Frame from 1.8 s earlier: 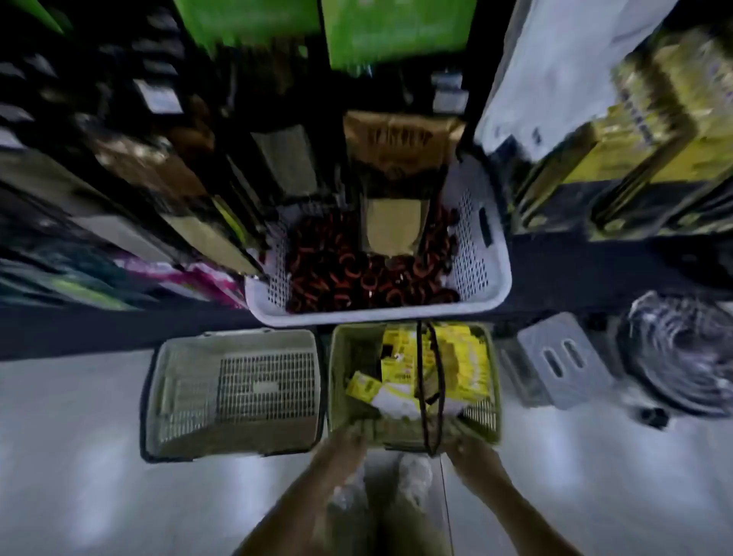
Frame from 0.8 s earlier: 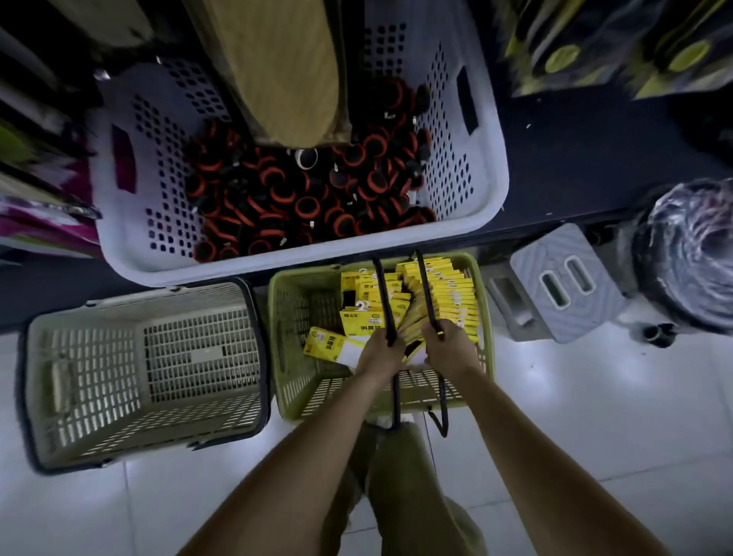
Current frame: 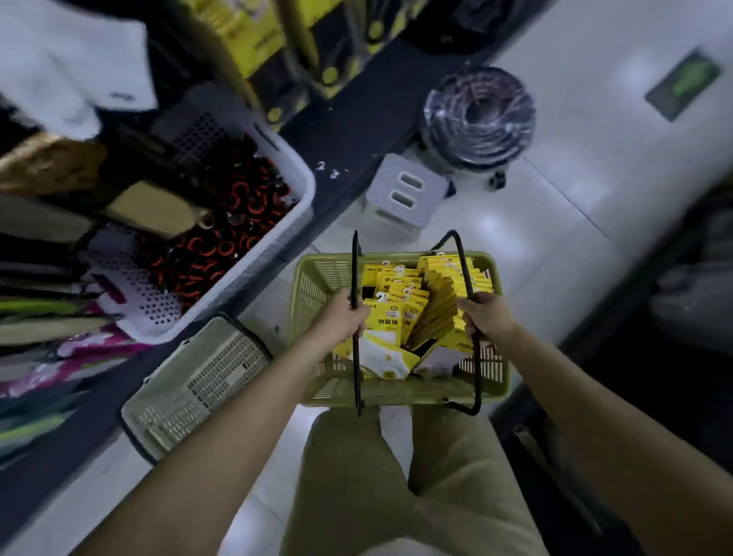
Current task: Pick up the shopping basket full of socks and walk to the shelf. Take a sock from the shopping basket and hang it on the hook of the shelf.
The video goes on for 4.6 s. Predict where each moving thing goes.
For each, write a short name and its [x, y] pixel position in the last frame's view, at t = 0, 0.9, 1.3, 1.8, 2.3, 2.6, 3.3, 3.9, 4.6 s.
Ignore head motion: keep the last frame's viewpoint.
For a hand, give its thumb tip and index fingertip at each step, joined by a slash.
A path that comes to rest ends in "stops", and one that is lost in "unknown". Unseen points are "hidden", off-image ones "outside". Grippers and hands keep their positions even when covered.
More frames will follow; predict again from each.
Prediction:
green shopping basket with black handles: [399, 330] outside outside outside outside outside outside outside outside
left hand: [365, 305]/[362, 307] outside outside outside outside outside outside outside outside
right hand: [456, 299]/[463, 311] outside outside outside outside outside outside outside outside

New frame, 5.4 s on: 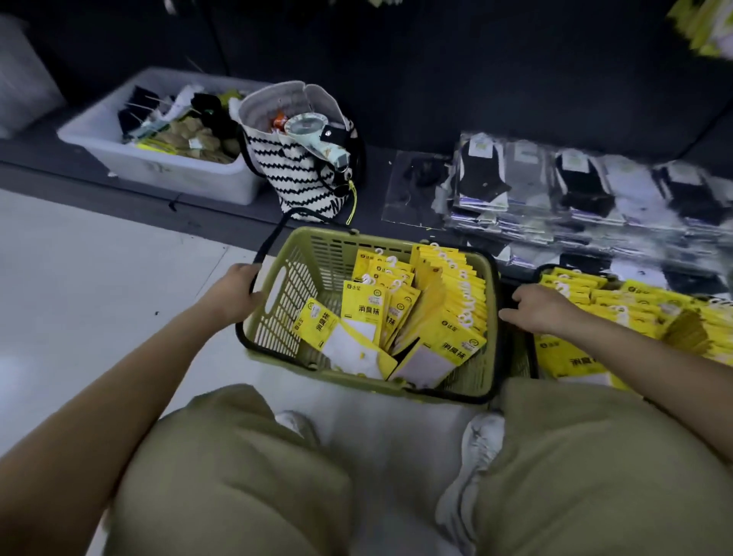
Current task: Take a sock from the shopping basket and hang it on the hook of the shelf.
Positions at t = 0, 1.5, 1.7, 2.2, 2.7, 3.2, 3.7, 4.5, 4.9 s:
green shopping basket with black handles: [372, 315] [376, 285] stops
white socks on yellow card: [344, 342] [350, 304] [351, 303] [334, 280] [357, 322] [368, 328] [358, 325] [365, 245] [390, 181]
left hand: [264, 291]/[265, 277] [343, 281]/[345, 273] [342, 280]/[345, 271] [329, 257]/[336, 248] [371, 311]/[358, 293] [371, 315]/[357, 296] [358, 324]/[353, 285] [376, 204]/[356, 168] [377, 118]/[357, 78]
right hand: [495, 311]/[515, 310] [395, 312]/[396, 317] [401, 318]/[401, 321] [401, 323]/[399, 325] [388, 299]/[407, 300] [376, 308]/[405, 302] [356, 328]/[384, 301] [385, 196]/[403, 200] [418, 101]/[420, 96]

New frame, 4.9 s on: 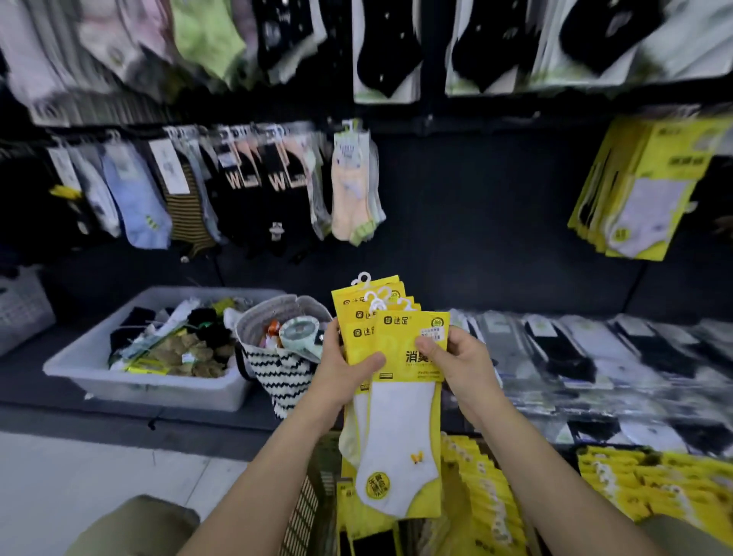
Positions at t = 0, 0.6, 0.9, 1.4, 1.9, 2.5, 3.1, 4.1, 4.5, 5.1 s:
white socks on yellow card: [403, 413] [414, 259] [428, 211] [429, 224] [432, 169] hidden hidden hidden hidden hidden
white socks on yellow card: hidden [359, 281] [357, 265] [355, 260] [388, 256] [431, 217] [428, 212] hidden hidden hidden
grey socks on yellow card: hidden hidden hidden hidden hidden [370, 254] [358, 258] [431, 227] [430, 215] hidden
white socks on yellow card: hidden hidden hidden hidden hidden hidden hidden [364, 246] [360, 246] [412, 242]
left hand: [379, 353]/[356, 319] [355, 211]/[339, 203] [348, 200]/[333, 191] [353, 198]/[336, 186] [383, 187]/[364, 175] [364, 183]/[349, 174] [355, 187]/[337, 176] [349, 175]/[341, 168] [345, 177]/[339, 168] [380, 167]/[367, 160]
right hand: [414, 338]/[415, 333] [437, 180]/[431, 185] [449, 140]/[446, 146] [445, 155]/[441, 167] [386, 184]/[410, 189] [450, 147]/[451, 146] [444, 154]/[452, 160] [449, 144]/[455, 149] [446, 148]/[454, 153] [420, 158]/[428, 160]

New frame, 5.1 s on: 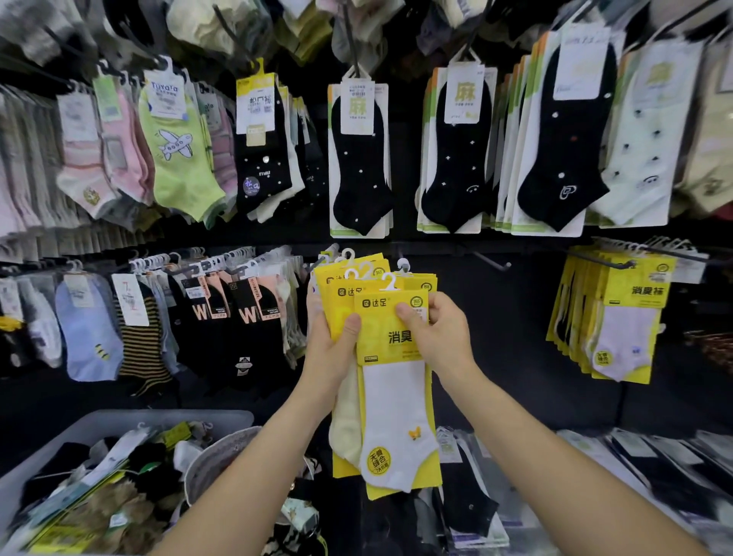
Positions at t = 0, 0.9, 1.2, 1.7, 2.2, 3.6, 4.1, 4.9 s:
white socks on yellow card: [395, 392] [409, 341] hidden hidden hidden hidden hidden hidden
cream socks on yellow card: [346, 384] [346, 381] [388, 381] [418, 374] [414, 380] [425, 344] hidden hidden
black socks on yellow card: hidden hidden hidden [332, 381] [319, 389] [385, 388] [392, 396] [400, 344]
left hand: [357, 313]/[344, 299] [336, 316]/[332, 305] [348, 314]/[353, 305] [306, 313]/[316, 308] [294, 322]/[305, 319] [373, 329]/[373, 314] [380, 336]/[380, 325] [320, 334]/[321, 329]
right hand: [399, 302]/[407, 305] [394, 296]/[415, 295] [399, 305]/[410, 312] [422, 289]/[424, 292] [422, 291]/[426, 299] [410, 298]/[413, 300] [410, 297]/[410, 304] [413, 265]/[411, 269]

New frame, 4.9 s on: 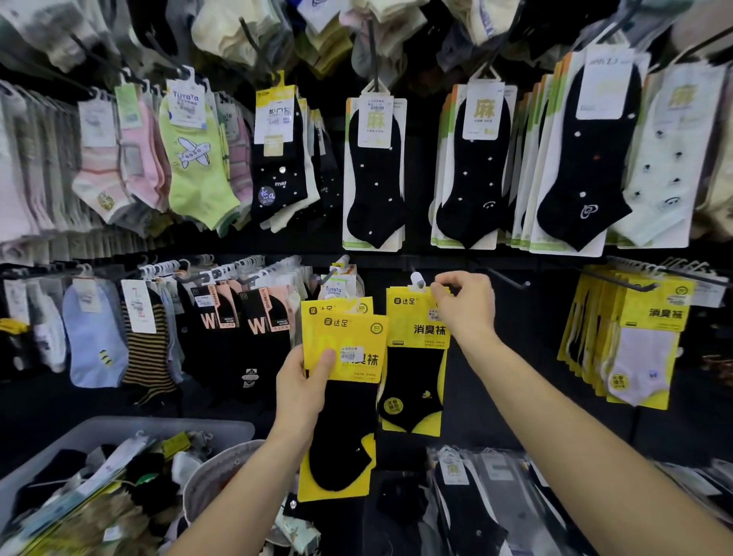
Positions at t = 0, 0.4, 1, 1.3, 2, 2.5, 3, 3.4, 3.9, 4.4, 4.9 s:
black socks on yellow card: [413, 361] [441, 389] hidden hidden hidden hidden hidden hidden hidden hidden hidden
black socks on yellow card: [342, 407] [391, 411] [406, 380] [424, 381] hidden hidden hidden hidden hidden hidden hidden
black socks on yellow card: hidden hidden [339, 391] [361, 399] [410, 378] [419, 378] [413, 366] [414, 362] [416, 352] stops
left hand: [331, 349]/[333, 343] [388, 352]/[390, 342] [322, 349]/[332, 353] [352, 356]/[363, 363] [395, 332]/[392, 330] [397, 338]/[393, 332] [414, 306]/[388, 297] [416, 309]/[414, 297] [403, 522]/[364, 481] outside outside
right hand: [429, 280]/[427, 285] [425, 299]/[425, 306] [428, 275]/[424, 282] [386, 295]/[386, 305] [422, 267]/[415, 274] [420, 271]/[417, 278] [426, 311]/[446, 291] [417, 321]/[431, 298] [442, 521]/[452, 488] outside outside

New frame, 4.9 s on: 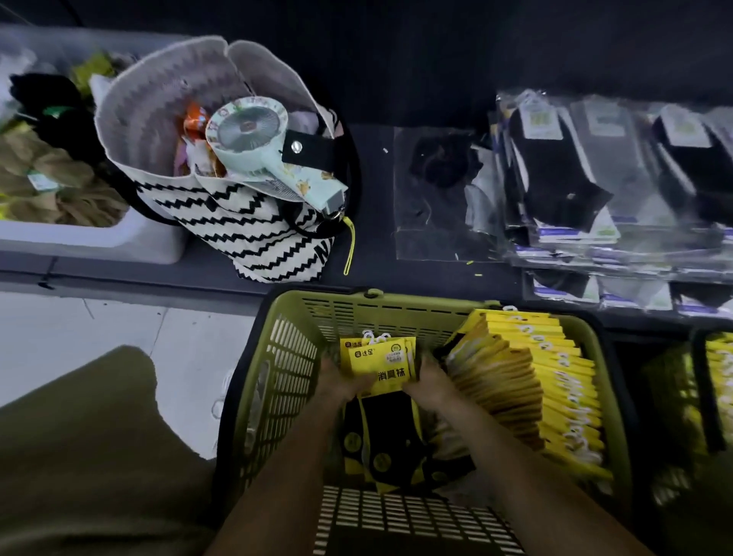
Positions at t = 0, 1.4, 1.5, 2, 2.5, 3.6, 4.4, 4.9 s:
black socks on yellow card: [386, 410] [582, 452] outside hidden hidden hidden hidden hidden
left hand: [375, 378]/[330, 352] [492, 236]/[468, 201] [552, 152]/[516, 125] unknown
right hand: [403, 384]/[417, 357] [531, 236]/[542, 232] [619, 169]/[648, 149] unknown

